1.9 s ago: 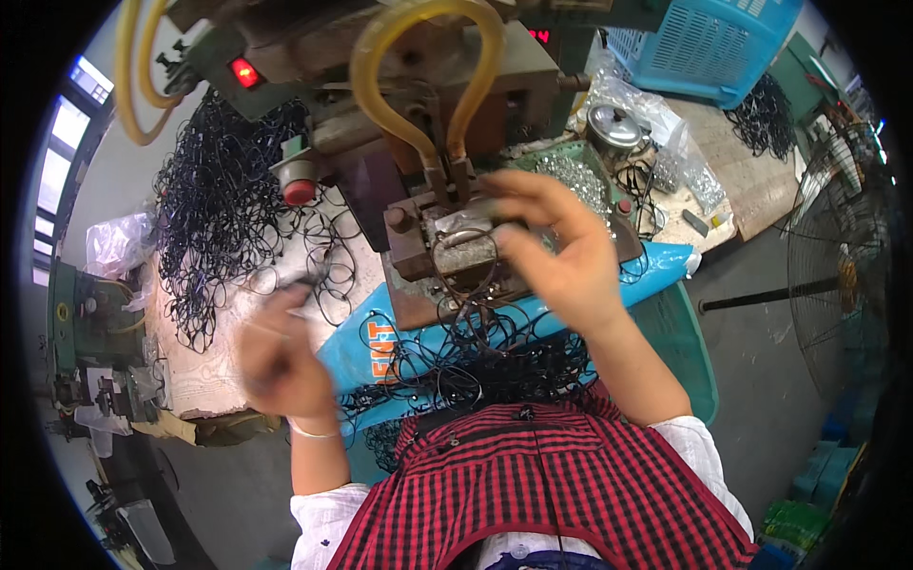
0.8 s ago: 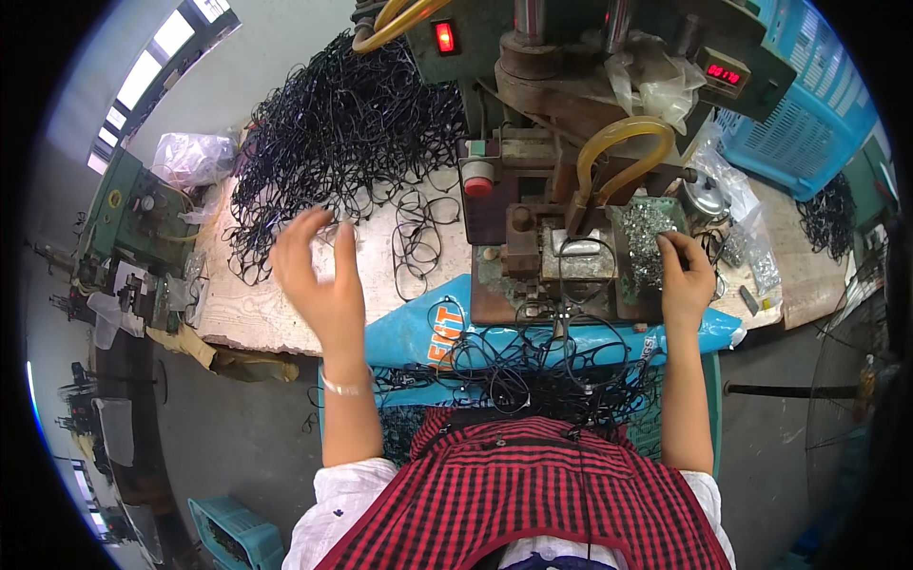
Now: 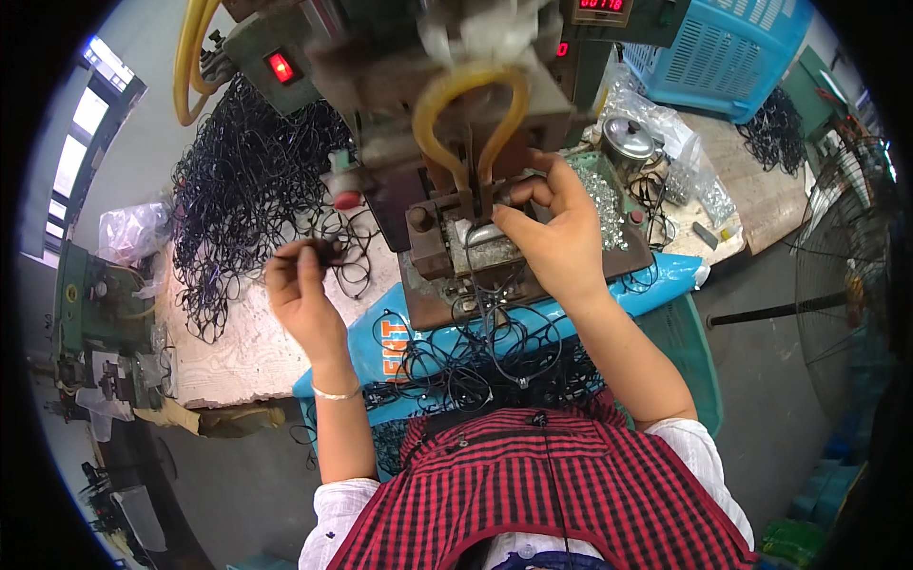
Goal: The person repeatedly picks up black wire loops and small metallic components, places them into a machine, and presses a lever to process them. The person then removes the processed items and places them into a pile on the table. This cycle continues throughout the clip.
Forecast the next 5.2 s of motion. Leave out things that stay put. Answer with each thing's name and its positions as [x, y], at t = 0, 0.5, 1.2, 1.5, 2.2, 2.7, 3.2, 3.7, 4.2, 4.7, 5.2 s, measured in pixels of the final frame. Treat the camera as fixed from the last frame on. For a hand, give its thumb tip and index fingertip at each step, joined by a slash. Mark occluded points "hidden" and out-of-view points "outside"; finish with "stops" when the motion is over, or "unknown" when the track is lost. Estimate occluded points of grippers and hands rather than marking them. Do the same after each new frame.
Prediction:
black cord loop: [322, 256] [434, 283] [500, 298] [500, 298] [500, 298] hidden hidden hidden hidden hidden hidden
black cord loop: hidden [340, 253] [340, 253] [339, 269] [328, 270] [439, 324] [491, 299] [499, 277] [499, 277] hidden hidden
black cord loop: hidden hidden hidden hidden hidden [359, 262] [359, 262] [359, 262] [333, 248] [280, 216] [313, 173]
left hand: [307, 251]/[306, 245] [425, 303]/[432, 301] [410, 314]/[413, 292] [329, 270]/[315, 270] [308, 255]/[319, 258] [395, 310]/[424, 290] [483, 286]/[511, 286] [349, 293]/[369, 290] [343, 259]/[331, 257] [292, 249]/[265, 237] [302, 190]/[292, 178]
right hand: [496, 213]/[511, 164] [571, 221]/[575, 194] [609, 202]/[609, 192] [579, 204]/[580, 195] [497, 217]/[508, 168] [536, 229]/[532, 193] [597, 204]/[602, 197] [555, 151]/[553, 135] [557, 181]/[559, 172] [485, 220]/[495, 191] [486, 211]/[506, 160]

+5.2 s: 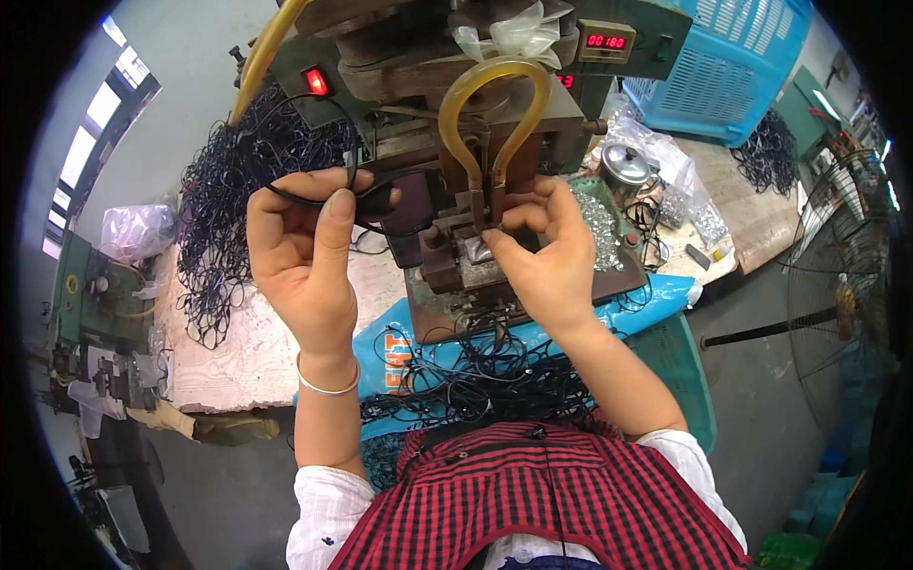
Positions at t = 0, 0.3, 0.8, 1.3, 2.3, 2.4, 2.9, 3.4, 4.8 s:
black cord loop: [340, 185] [380, 263] [513, 304] [519, 307] hidden hidden hidden hidden hidden
black cord loop: hidden hidden [352, 244] [352, 244] [336, 257] [326, 204] [508, 303] [520, 303] hidden
left hand: [337, 200]/[328, 187] [391, 279]/[365, 273] [495, 328]/[497, 329] [323, 253]/[311, 239] [315, 263]/[304, 255] [341, 224]/[325, 214] [499, 321]/[501, 324] [474, 344]/[489, 331] [317, 284]/[324, 269]
right hand: [495, 232]/[517, 185] [511, 274]/[507, 209] [581, 245]/[588, 237] [588, 225]/[584, 213] [496, 235]/[512, 186] [492, 238]/[509, 187] [587, 244]/[593, 234] [594, 235]/[594, 230] [498, 255]/[513, 199]

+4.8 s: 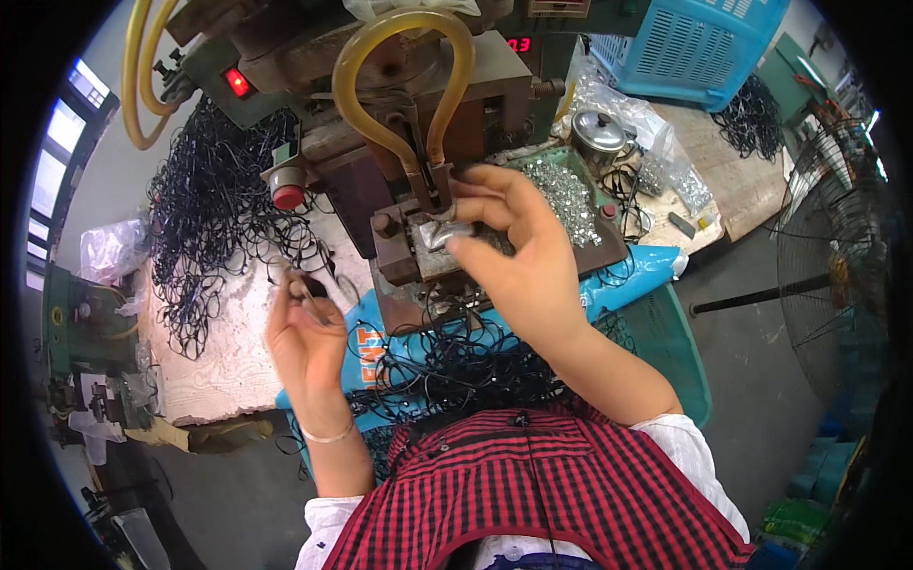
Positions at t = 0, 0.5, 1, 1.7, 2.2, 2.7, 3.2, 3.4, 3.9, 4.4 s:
black cord loop: [307, 288] [471, 301] [471, 302] [471, 302] hidden hidden hidden hidden hidden hidden
black cord loop: hidden hidden hidden [313, 286] [261, 218] [466, 285] [465, 298] [465, 298] [465, 298] hidden
black cord loop: hidden hidden hidden hidden hidden hidden hidden [297, 257] [286, 257] [454, 296]
left hand: [276, 286]/[281, 270] [467, 321]/[456, 325] [253, 283]/[242, 277] [298, 269]/[298, 272] [274, 237]/[249, 243] [464, 316]/[453, 317] [269, 277]/[288, 258] [280, 270]/[287, 256] [265, 261]/[263, 260] [434, 311]/[439, 312]
right hand: [453, 239]/[466, 176] [560, 209]/[566, 201] [558, 203]/[561, 197] [463, 214]/[475, 175] [454, 233]/[465, 168] [558, 210]/[564, 203] [555, 202]/[548, 192] [576, 223]/[579, 213] [462, 214]/[474, 164] [535, 215]/[532, 191]

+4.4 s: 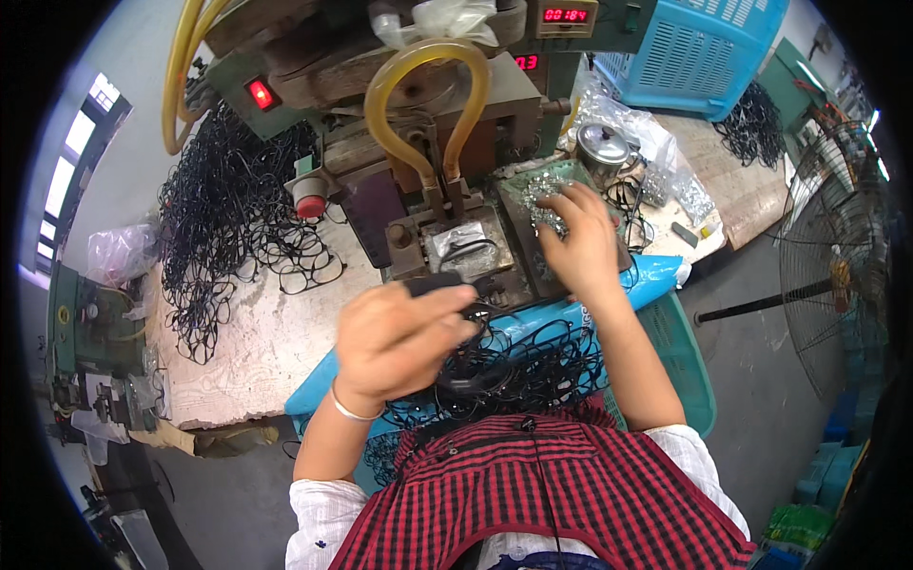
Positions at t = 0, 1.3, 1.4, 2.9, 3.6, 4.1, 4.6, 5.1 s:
black cord loop: hidden [288, 297] [325, 313] [464, 341] [478, 308] [478, 308] [478, 308] hidden
black cord loop: hidden hidden hidden hidden hidden [317, 275] [297, 271] [477, 299]
left hand: [449, 316]/[454, 316] [325, 298]/[327, 283] [352, 322]/[357, 300] [429, 307]/[461, 308] [412, 463]/[415, 436] [311, 285]/[309, 277] [309, 269]/[302, 265] [470, 280]/[501, 304]
right hand: [543, 227]/[541, 204] [564, 216]/[567, 212] [564, 214]/[566, 210] [513, 241]/[507, 202] [569, 210]/[580, 208] [571, 233]/[572, 224] [457, 232]/[469, 172] [561, 228]/[563, 213]

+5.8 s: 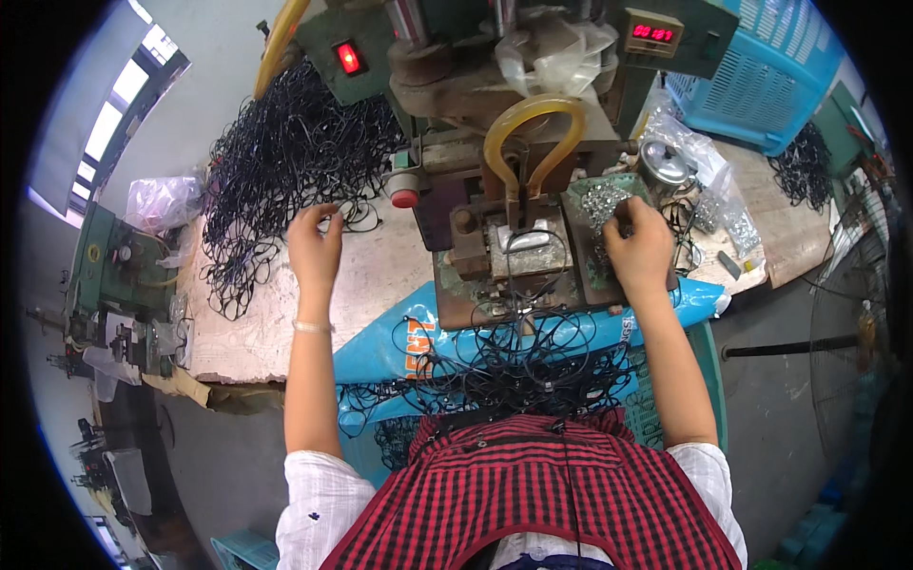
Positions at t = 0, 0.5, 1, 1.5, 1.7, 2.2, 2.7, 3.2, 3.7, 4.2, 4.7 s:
black cord loop: hidden [330, 233] [370, 185] [539, 291] [537, 292] [532, 307] [532, 307] hidden hidden hidden hidden
black cord loop: hidden hidden hidden hidden [358, 240] [358, 240] [365, 244] [376, 220] [324, 214] [359, 166] [324, 237]
left hand: [339, 217]/[333, 211] [333, 225]/[330, 229] [345, 188]/[330, 175] [522, 321]/[523, 321] [525, 324]/[524, 321] [353, 265]/[354, 252] [365, 247]/[357, 232] [392, 242]/[406, 224] [339, 217]/[348, 189] [363, 172]/[364, 152] [341, 241]/[337, 209]
right hand: [615, 219]/[623, 215] [586, 232]/[590, 209] [521, 227]/[542, 180] [611, 245]/[616, 233] [597, 231]/[597, 217] [619, 232]/[622, 221] [536, 225]/[549, 182] [526, 234]/[553, 178] [524, 230]/[541, 194] [520, 232]/[541, 201] [533, 229]/[546, 193]

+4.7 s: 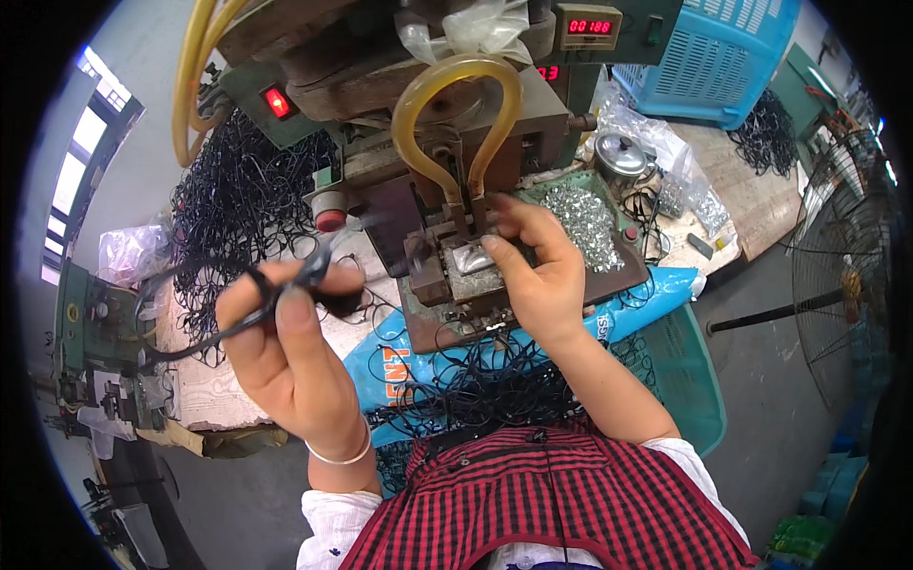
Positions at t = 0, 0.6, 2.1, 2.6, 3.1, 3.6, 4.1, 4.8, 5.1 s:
black cord loop: [271, 292] [313, 287] [518, 318] hidden hidden hidden hidden hidden hidden
black cord loop: hidden hidden [319, 303] [297, 293] [493, 349] [503, 312] [502, 321] [502, 321] hidden
black cord loop: hidden hidden hidden hidden [334, 301] [334, 301] [338, 297] [320, 285] [286, 326]
left hand: [286, 296]/[278, 264] [338, 301]/[351, 271] [309, 326]/[314, 307] [278, 291]/[284, 272] [472, 329]/[511, 338] [488, 302]/[524, 318] [341, 329]/[344, 319] [323, 296]/[321, 287] [291, 340]/[285, 339]
right hand: [488, 245]/[497, 206] [505, 276]/[508, 201] [585, 261]/[582, 244] [484, 240]/[495, 184] [584, 248]/[588, 231] [585, 221]/[585, 213] [569, 232]/[568, 222] [487, 239]/[501, 183] [490, 260]/[505, 193]

